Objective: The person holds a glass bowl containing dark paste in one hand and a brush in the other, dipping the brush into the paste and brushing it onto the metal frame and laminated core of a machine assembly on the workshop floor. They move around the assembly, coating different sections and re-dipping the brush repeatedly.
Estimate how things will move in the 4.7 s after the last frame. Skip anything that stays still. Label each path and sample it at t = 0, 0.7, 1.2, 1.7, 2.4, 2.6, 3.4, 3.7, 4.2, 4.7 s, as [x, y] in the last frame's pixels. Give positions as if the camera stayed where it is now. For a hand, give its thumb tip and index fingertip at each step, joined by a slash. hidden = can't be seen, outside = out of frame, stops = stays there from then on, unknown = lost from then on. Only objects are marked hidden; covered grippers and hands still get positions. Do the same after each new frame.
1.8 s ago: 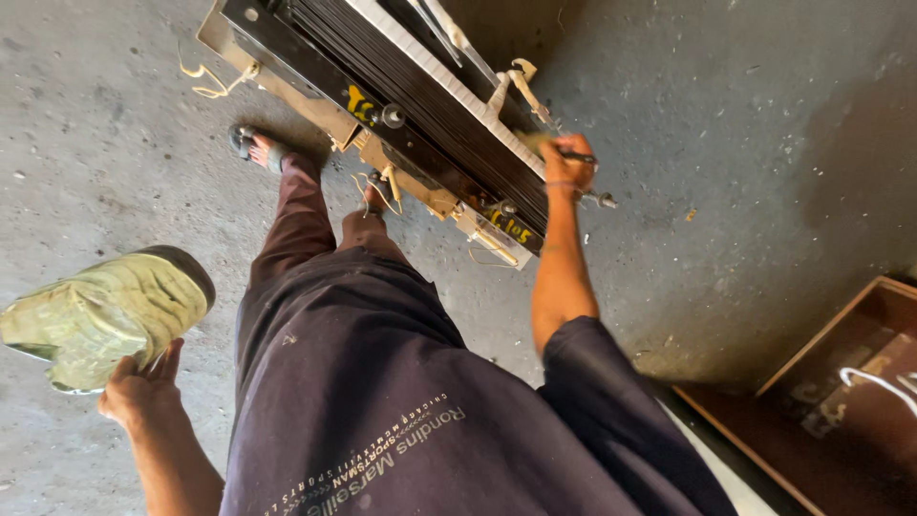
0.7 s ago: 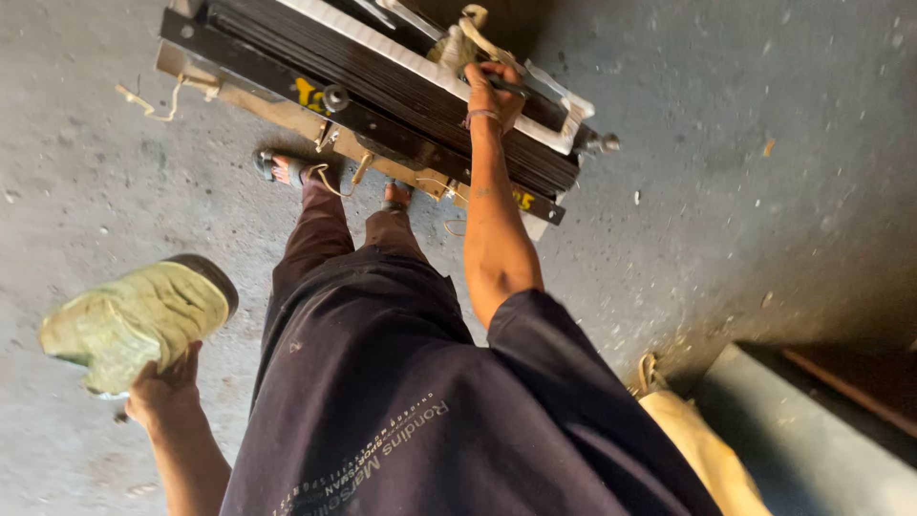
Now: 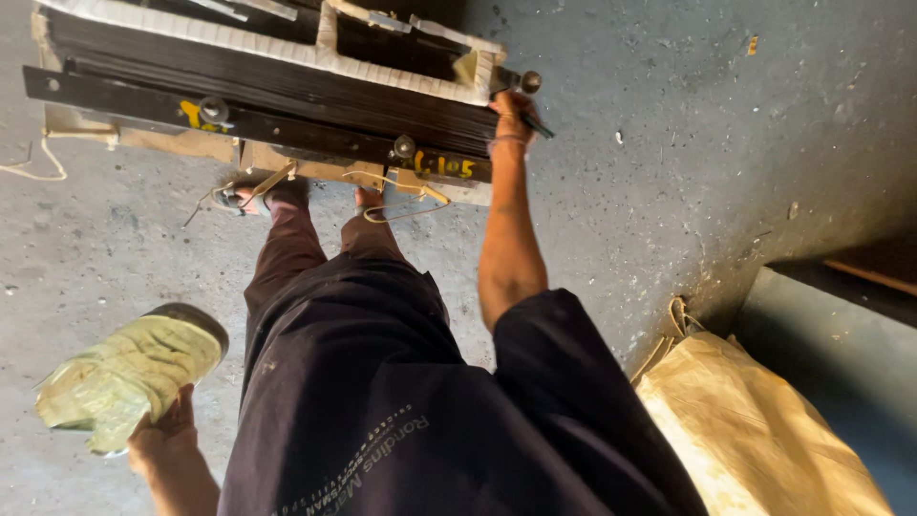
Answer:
cut-open translucent green container: [132, 376] [131, 379] [165, 386] [169, 378] [138, 375] [132, 359] [81, 219] [64, 211] [7, 299] [47, 353]
black-handled paintbrush: [504, 97] [547, 92] [544, 116] [477, 64] [382, 39] [395, 24] [100, 213] [47, 164] [226, 169] outside
left hand: [133, 396]/[139, 370] [132, 402]/[136, 379] [173, 410]/[179, 391] [182, 406]/[189, 401] [163, 395]/[167, 390] [157, 381]/[151, 374] [111, 260]/[130, 265] [96, 262]/[115, 265] [36, 337]/[54, 325] [66, 389]/[75, 384]
right hand: [510, 83]/[519, 84] [542, 86]/[556, 86] [552, 88]/[560, 95] [478, 77]/[477, 70] [384, 8]/[406, 7] [386, 9]/[406, 5] [93, 213]/[78, 207] [29, 194]/[26, 175] [246, 151]/[254, 141] outside

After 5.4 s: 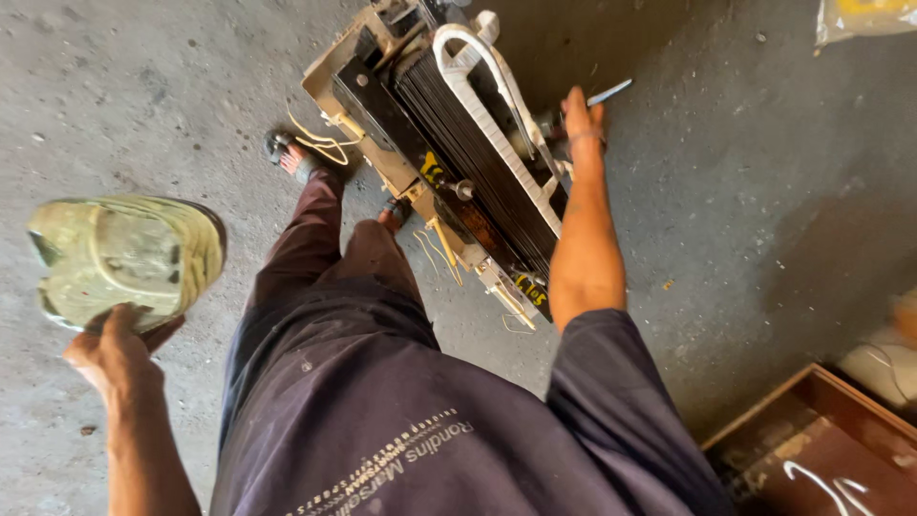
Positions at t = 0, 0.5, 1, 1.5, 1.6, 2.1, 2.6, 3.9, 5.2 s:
cut-open translucent green container: [126, 261] [97, 251] [123, 282] [131, 284] [129, 275] [117, 255] [133, 280] [176, 300] [155, 286]
black-handled paintbrush: [576, 109] [584, 86] [547, 75] [563, 71] [560, 68] [573, 78] [530, 79] [575, 111] outside
left hand: [130, 305]/[126, 294] [98, 304]/[83, 293] [125, 329]/[100, 318] [126, 331]/[103, 318] [121, 321]/[108, 304] [90, 306]/[109, 283] [105, 324]/[127, 298] [142, 338]/[167, 316] [134, 330]/[151, 310]
right hand: [568, 90]/[565, 109] [573, 66]/[568, 79] [537, 33]/[531, 59] [566, 22]/[559, 47] [560, 27]/[554, 47] [537, 74]/[538, 72] [522, 78]/[534, 60] [569, 88]/[585, 89] outside

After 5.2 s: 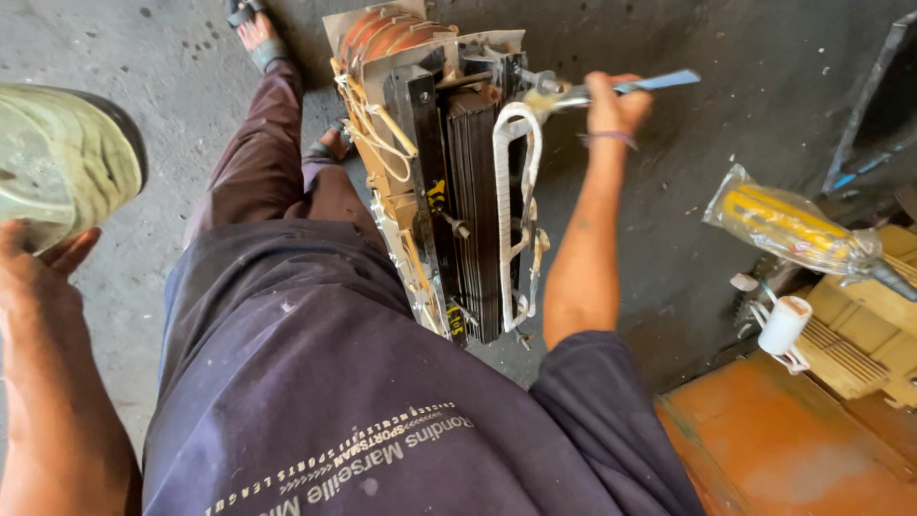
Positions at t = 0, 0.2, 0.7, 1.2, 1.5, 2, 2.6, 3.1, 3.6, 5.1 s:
cut-open translucent green container: [54, 162] [53, 152] [55, 132] [65, 129] [68, 153] [79, 184] [118, 121] [217, 9] [228, 26] [45, 121]
black-handled paintbrush: [602, 92] [556, 85] [568, 111] [569, 70] [528, 26] [494, 40] [497, 11] [254, 39] [496, 33] [490, 56]
left hand: [6, 204]/[31, 185] [8, 199]/[38, 185] [9, 183]/[41, 167] [12, 178]/[47, 162] [36, 206]/[56, 186] [77, 244]/[54, 228] [110, 180]/[123, 191] [196, 78]/[204, 92] [161, 48]/[163, 65] [58, 177]/[54, 157]
right hand: [573, 79]/[579, 88] [553, 77]/[565, 91] [560, 61]/[566, 78] [560, 46]/[577, 54] [510, 43]/[522, 35] [491, 30]/[507, 24] outside/[468, 5] [246, 46]/[250, 24] [475, 29]/[495, 17] [487, 44]/[503, 33]

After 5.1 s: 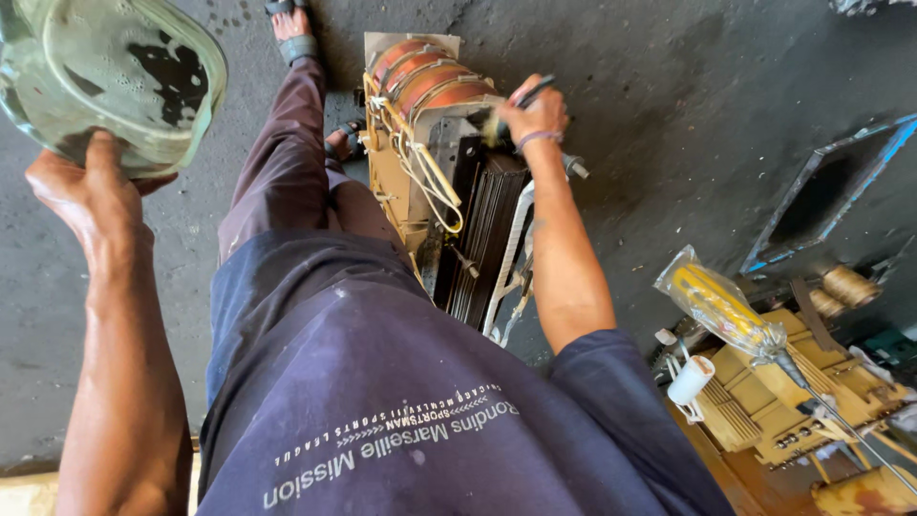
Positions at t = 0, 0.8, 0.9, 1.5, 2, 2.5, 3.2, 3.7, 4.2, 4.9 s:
cut-open translucent green container: [109, 79] [94, 139] [83, 138] [84, 155] [208, 166] [208, 192] [221, 135] outside outside [238, 50]
black-handled paintbrush: [516, 107] [509, 142] [503, 168] [504, 287] [204, 176] [270, 311] [317, 304] hidden hidden hidden
left hand: [109, 134]/[107, 113] [89, 187]/[87, 176] [86, 194]/[78, 180] [63, 200]/[69, 202] [153, 190]/[148, 194] [148, 204]/[150, 203] [151, 133]/[154, 121] outside outside [193, 30]/[196, 14]
right hand: [516, 97]/[531, 92] [506, 133]/[521, 130] [500, 150]/[516, 148] [473, 260]/[488, 265] [207, 190]/[208, 178] [268, 304]/[282, 309] [327, 313]/[321, 308] unknown

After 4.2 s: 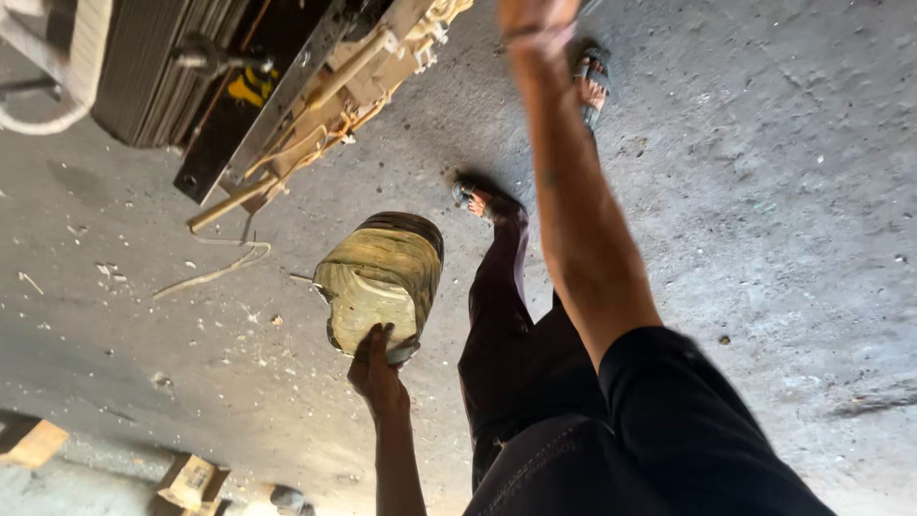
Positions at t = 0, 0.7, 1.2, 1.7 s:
cut-open translucent green container: [378, 287] [406, 271] [396, 265] [427, 251]
left hand: [377, 334]/[380, 323] [396, 320]/[396, 308] [389, 314]/[391, 305] [414, 301]/[414, 289]

